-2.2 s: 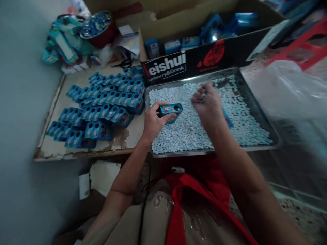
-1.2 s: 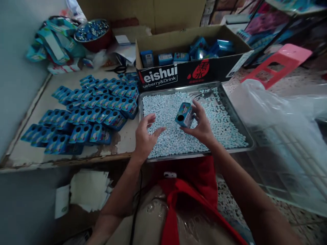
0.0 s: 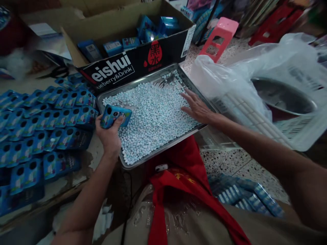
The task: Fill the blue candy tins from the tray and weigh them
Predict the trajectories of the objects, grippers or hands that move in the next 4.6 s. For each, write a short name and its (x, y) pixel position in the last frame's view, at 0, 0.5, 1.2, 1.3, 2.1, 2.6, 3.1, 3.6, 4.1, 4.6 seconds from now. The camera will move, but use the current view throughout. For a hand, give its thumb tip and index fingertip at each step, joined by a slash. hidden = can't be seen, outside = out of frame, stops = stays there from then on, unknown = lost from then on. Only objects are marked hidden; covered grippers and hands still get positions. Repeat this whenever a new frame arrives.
blue candy tin: (116, 117) (127, 114) (162, 92) (168, 88) (141, 102) (140, 103) (124, 92) (138, 85) (134, 88) (132, 103)
left hand: (122, 117)/(106, 116) (127, 107)/(121, 113) (152, 88)/(159, 92) (161, 82)/(161, 87) (149, 108)/(143, 102) (150, 107)/(143, 102) (134, 91)/(123, 90) (141, 86)/(134, 85) (144, 94)/(134, 87) (143, 105)/(134, 100)
right hand: (178, 109)/(178, 97) (167, 114)/(173, 104) (170, 92)/(157, 93) (179, 89)/(161, 93) (157, 60)/(148, 71) (154, 60)/(152, 81) (166, 84)/(166, 84) (149, 91)/(147, 91) (166, 81)/(164, 85) (147, 55)/(141, 71)

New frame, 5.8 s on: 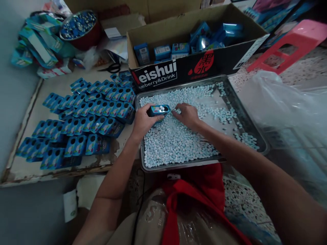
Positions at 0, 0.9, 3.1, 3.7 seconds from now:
blue candy tin: (159, 110) (162, 113) hidden (119, 138)
right hand: (171, 110)/(174, 111) (193, 82)/(170, 86) (131, 133)/(134, 107) (125, 126)/(127, 104)

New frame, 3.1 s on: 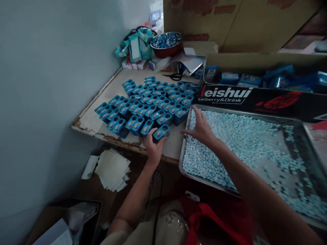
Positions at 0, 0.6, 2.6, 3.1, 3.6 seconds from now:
blue candy tin: (148, 127) (148, 126) (135, 117) stops
blue candy tin: hidden hidden (224, 53) (222, 108) (227, 129)
blue candy tin: hidden hidden (280, 58) (267, 142) (284, 146)
right hand: (180, 128)/(191, 108) (171, 121)/(181, 104) (273, 64)/(278, 54) (277, 131)/(271, 129) (227, 133)/(227, 125)

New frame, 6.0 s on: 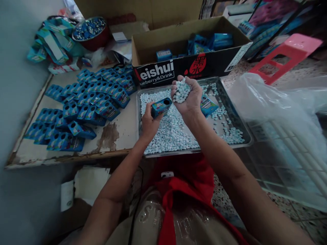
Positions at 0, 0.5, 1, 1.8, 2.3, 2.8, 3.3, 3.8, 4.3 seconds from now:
blue candy tin: (161, 107) (160, 109) (160, 109) (144, 108) (161, 114) (161, 114) (155, 107) (151, 113) (160, 115)
left hand: (163, 115)/(156, 105) (161, 116)/(155, 107) (162, 115)/(156, 107) (149, 112)/(140, 105) (164, 119)/(158, 112) (165, 119)/(159, 111) (156, 114)/(150, 105) (153, 119)/(148, 110) (163, 120)/(157, 111)
right hand: (185, 73)/(180, 78) (176, 66)/(170, 83) (178, 68)/(168, 85) (161, 136)/(162, 134) (185, 78)/(177, 89) (182, 76)/(173, 93) (162, 143)/(161, 141) (159, 127)/(165, 130) (182, 77)/(179, 92)

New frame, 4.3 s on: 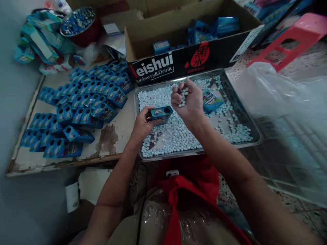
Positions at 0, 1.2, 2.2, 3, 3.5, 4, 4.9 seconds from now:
blue candy tin: (160, 114) (119, 105) hidden (121, 103) stops
blue candy tin: (212, 101) (202, 97) (120, 109) (154, 99) (169, 95) (164, 97) (161, 103)
left hand: (164, 120)/(157, 111) (122, 107)/(110, 106) (123, 108)/(117, 105) unknown
right hand: (183, 71)/(180, 88) (198, 106)/(207, 91) (158, 99)/(154, 95) (181, 103)/(184, 98) (182, 91)/(175, 100) unknown

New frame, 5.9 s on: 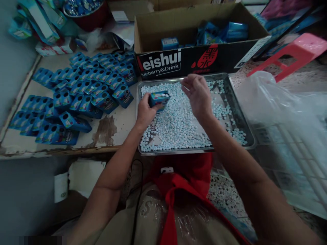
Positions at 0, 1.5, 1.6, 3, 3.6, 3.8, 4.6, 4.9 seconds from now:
blue candy tin: (159, 99) (165, 107) (163, 107) (150, 107) (166, 111) (169, 109) (169, 107) (171, 106)
left hand: (166, 107)/(156, 101) (168, 114)/(160, 108) (168, 115)/(160, 108) (156, 112)/(146, 107) (170, 117)/(163, 110) (171, 116)/(164, 109) (175, 113)/(163, 106) (175, 112)/(163, 104)
right hand: (195, 80)/(184, 84) (187, 64)/(180, 83) (186, 63)/(179, 84) (170, 89)/(172, 96) (178, 69)/(174, 90) (187, 68)/(183, 87) unknown

